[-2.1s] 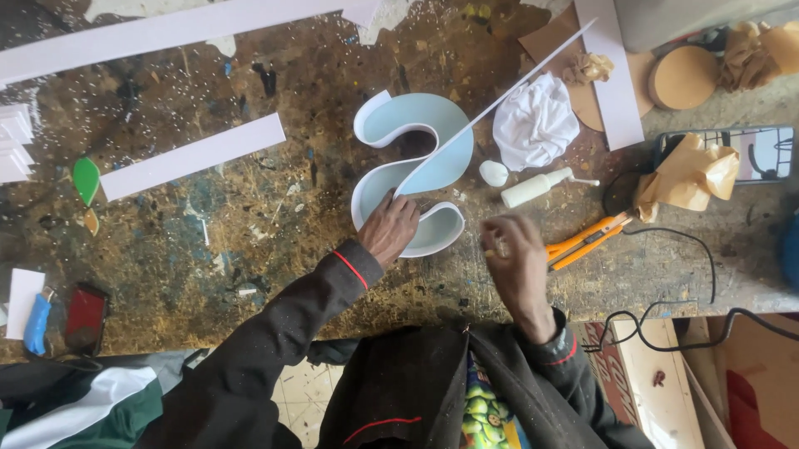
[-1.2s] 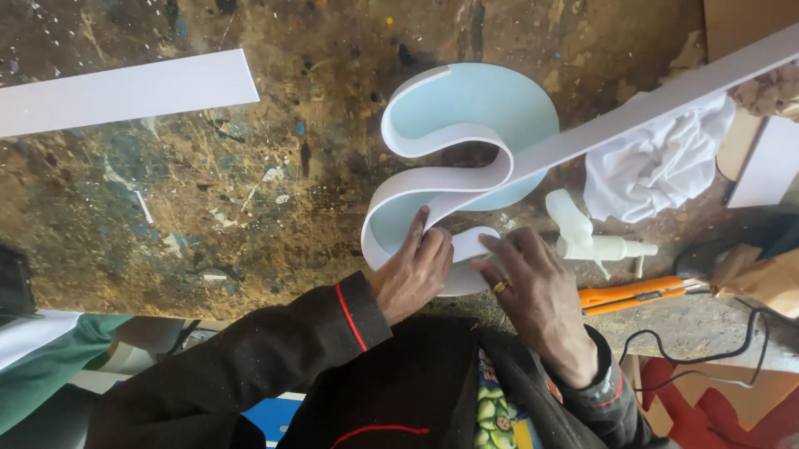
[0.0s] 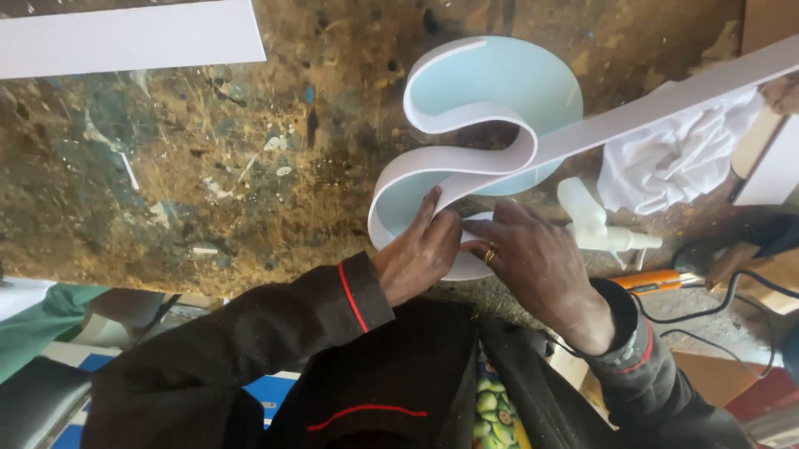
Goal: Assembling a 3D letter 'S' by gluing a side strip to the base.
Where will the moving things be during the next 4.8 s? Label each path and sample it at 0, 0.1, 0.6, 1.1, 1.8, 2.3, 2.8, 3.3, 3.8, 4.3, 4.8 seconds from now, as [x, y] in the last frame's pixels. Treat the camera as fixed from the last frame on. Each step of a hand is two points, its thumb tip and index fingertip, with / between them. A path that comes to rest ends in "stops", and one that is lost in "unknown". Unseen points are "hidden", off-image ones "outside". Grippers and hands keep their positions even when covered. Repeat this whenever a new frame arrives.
light blue letter S with white side strip: [469, 166] [467, 166] [481, 171] [480, 168] [480, 166] [480, 166] [482, 167] [488, 166] stops
left hand: [442, 233]/[446, 217] [441, 236]/[444, 221] [442, 216]/[409, 217] [433, 210]/[420, 220] [426, 211]/[414, 224] [422, 209]/[412, 219] [436, 209]/[410, 222] [431, 199]/[425, 207] [410, 197]/[445, 164] [415, 198]/[433, 184] [422, 201]/[422, 195]
right hand: [465, 247]/[471, 234] [464, 242]/[470, 236] [467, 246]/[474, 233] [469, 244]/[474, 232] [470, 245]/[476, 238] [468, 244]/[475, 239] [451, 245]/[456, 241] [460, 237]/[456, 228] [442, 254]/[451, 226] [460, 250]/[468, 226] [465, 235]/[463, 226]

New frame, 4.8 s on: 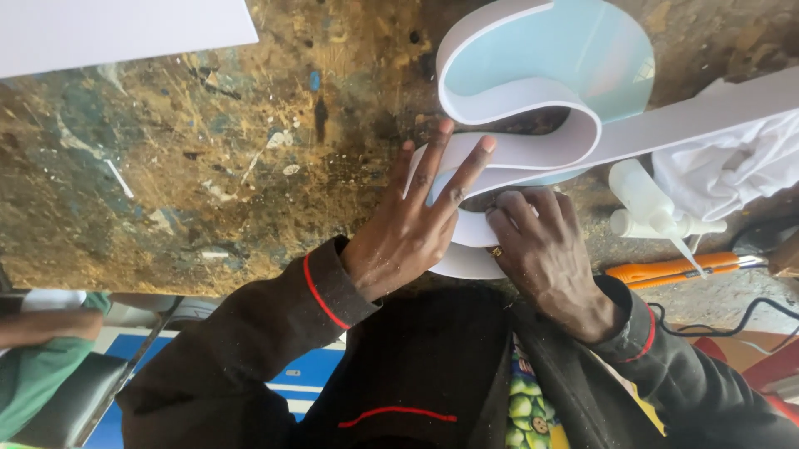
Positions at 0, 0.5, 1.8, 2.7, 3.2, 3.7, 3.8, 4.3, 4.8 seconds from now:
light blue letter S with white side strip: [532, 150] [531, 151] [529, 150] [529, 153] [525, 154] [523, 156] [524, 155] [523, 154] [513, 163]
left hand: [452, 196]/[451, 187] [446, 195]/[432, 200] [451, 190]/[434, 204] [454, 194]/[436, 203] [450, 187]/[437, 198] [454, 193]/[436, 200] [458, 197]/[437, 202] [455, 194]/[434, 204] [446, 202]/[481, 167]
right hand: [498, 227]/[496, 218] [504, 225]/[498, 221] [463, 228]/[467, 215] [508, 235]/[502, 221] [492, 232]/[495, 222] [498, 229]/[481, 218] [504, 232]/[484, 221] [500, 236]/[484, 221] [495, 245]/[486, 232]

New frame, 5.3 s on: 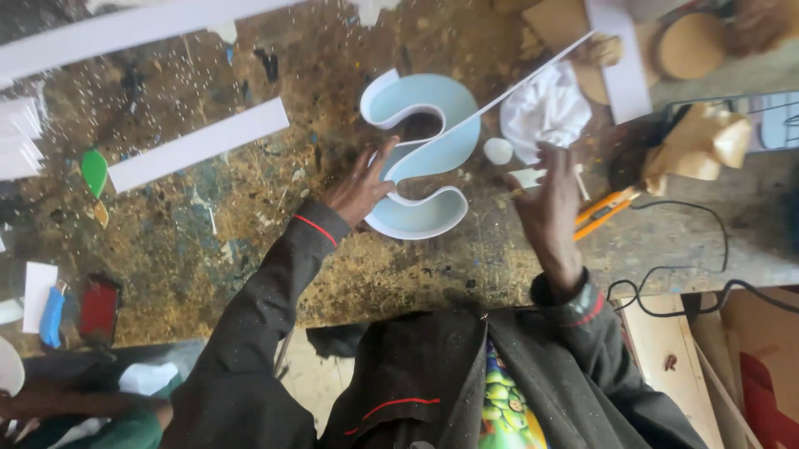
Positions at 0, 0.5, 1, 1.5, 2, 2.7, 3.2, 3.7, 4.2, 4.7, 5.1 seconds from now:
light blue letter S with white side strip: [417, 155] [424, 173] [430, 188] stops
translucent glue bottle: [498, 151] [501, 213] [491, 253] [483, 249] [479, 252] [486, 248] [536, 227] [494, 132] stops
small white spray bottle: [529, 178] [529, 178] [529, 178] [529, 178] [529, 178] [529, 178] [529, 178] [529, 178] [531, 222] [499, 255] [503, 248]
left hand: [390, 189]/[400, 139] [412, 208]/[397, 156] [433, 228]/[431, 227] stops
right hand: [507, 178]/[540, 145] [487, 235]/[505, 212] [471, 262]/[491, 249] [464, 255]/[482, 241] [464, 258]/[480, 245] [468, 251]/[487, 243] [517, 229]/[540, 216] [496, 158]/[514, 117] [522, 228]/[534, 223] [495, 251]/[491, 261] [504, 242]/[496, 249]

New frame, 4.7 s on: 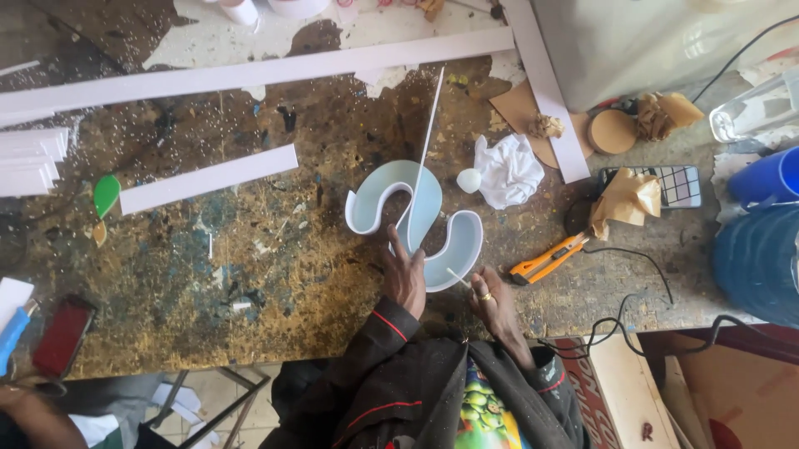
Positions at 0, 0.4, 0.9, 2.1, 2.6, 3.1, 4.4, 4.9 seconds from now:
light blue letter S with white side strip: [417, 224] [416, 224] [416, 218] [413, 218] [415, 218] [419, 211] [422, 204] [424, 204]
small white spray bottle: [476, 289] [479, 284] [517, 219] [525, 234] stops
left hand: [420, 259]/[417, 259] [421, 258]/[417, 260] [421, 255]/[414, 258] [411, 240]/[411, 241] [416, 248]/[416, 245] [408, 240]/[409, 228] [398, 226]/[400, 220] [397, 227]/[405, 221]
right hand: [473, 278]/[469, 290] [480, 270]/[474, 280] [501, 222]/[506, 215] [459, 255]/[439, 250] [449, 257]/[440, 250] [418, 259]/[422, 252] [398, 248]/[405, 240] [397, 245]/[404, 239]

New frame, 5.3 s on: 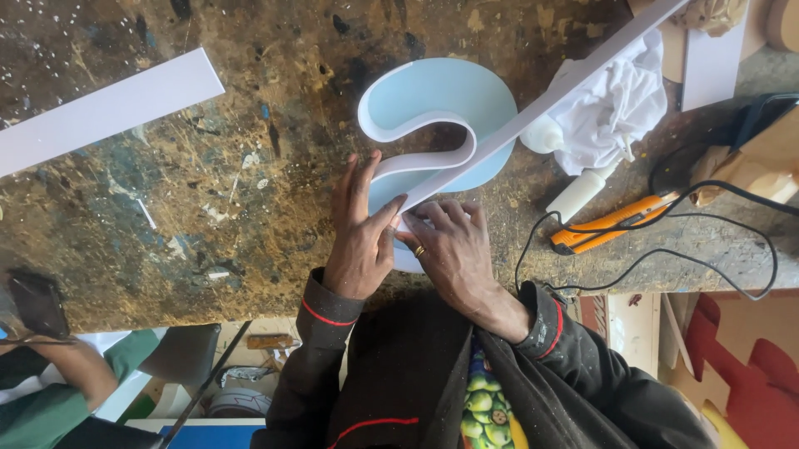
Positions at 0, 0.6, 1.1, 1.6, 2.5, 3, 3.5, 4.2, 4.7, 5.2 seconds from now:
light blue letter S with white side strip: [434, 166] [432, 166] [433, 166] [432, 167] [431, 167] [423, 179] [404, 175] [401, 167] stops
translucent glue bottle: [541, 133] [541, 133] [541, 133] [541, 133] [541, 133] [541, 133] [517, 154] [358, 189] [346, 208] [382, 182]
left hand: [396, 216]/[407, 202] [396, 217]/[409, 202] [399, 216]/[410, 199] [399, 219]/[397, 212] [398, 220]/[392, 218] [396, 227]/[383, 239] [388, 220]/[353, 218] [405, 225]/[357, 221] stops
right hand: [396, 236]/[404, 216] [395, 236]/[407, 217] [395, 236]/[407, 218] [395, 237]/[406, 218] [392, 236]/[405, 212] [515, 177]/[635, 132] [517, 173]/[557, 131] [350, 204]/[370, 185] [340, 223]/[355, 206] [371, 196]/[387, 173]

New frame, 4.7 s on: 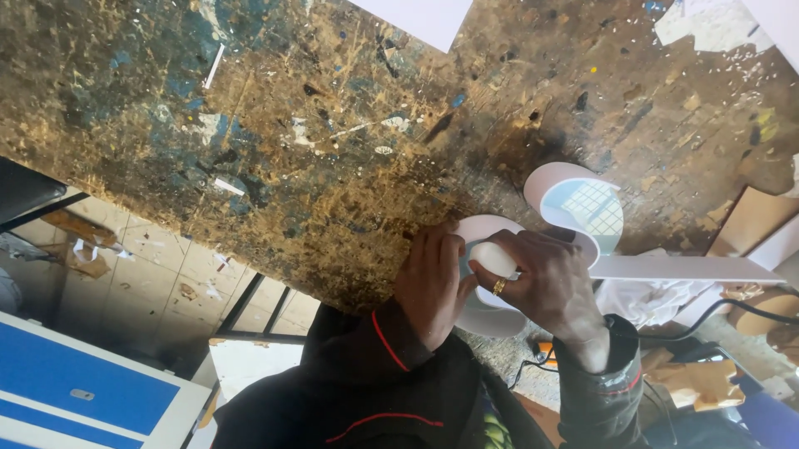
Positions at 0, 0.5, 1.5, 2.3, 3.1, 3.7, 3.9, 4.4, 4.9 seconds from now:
light blue letter S with white side strip: [537, 244] [535, 247] [514, 247] [513, 255] [519, 256] [517, 253] [520, 259] [532, 282] [530, 271]
translucent glue bottle: [494, 258] [538, 259] [602, 398] [704, 326] [761, 352] stops
crumpled white cloth: [653, 297] [653, 297] [653, 297] [724, 334] [789, 370] [783, 374] stops
orange utility knife: [547, 354] [547, 354] [547, 354] [547, 354] [547, 354] [628, 393] [617, 417] stops
left hand: [477, 283]/[459, 257] [488, 279]/[460, 257] [465, 245]/[468, 236] [466, 255]/[470, 249] [468, 256]/[476, 249] [465, 254]/[475, 247] [468, 258]/[478, 252] [481, 271]/[486, 263] [489, 270]/[470, 228]
right hand: [469, 261]/[489, 255] [511, 258]/[535, 249] [584, 398]/[621, 390] [702, 323]/[731, 338] [756, 371]/[781, 375] [583, 379]/[598, 376] [608, 376]/[629, 378] [554, 305]/[557, 304] [507, 271]/[515, 271]

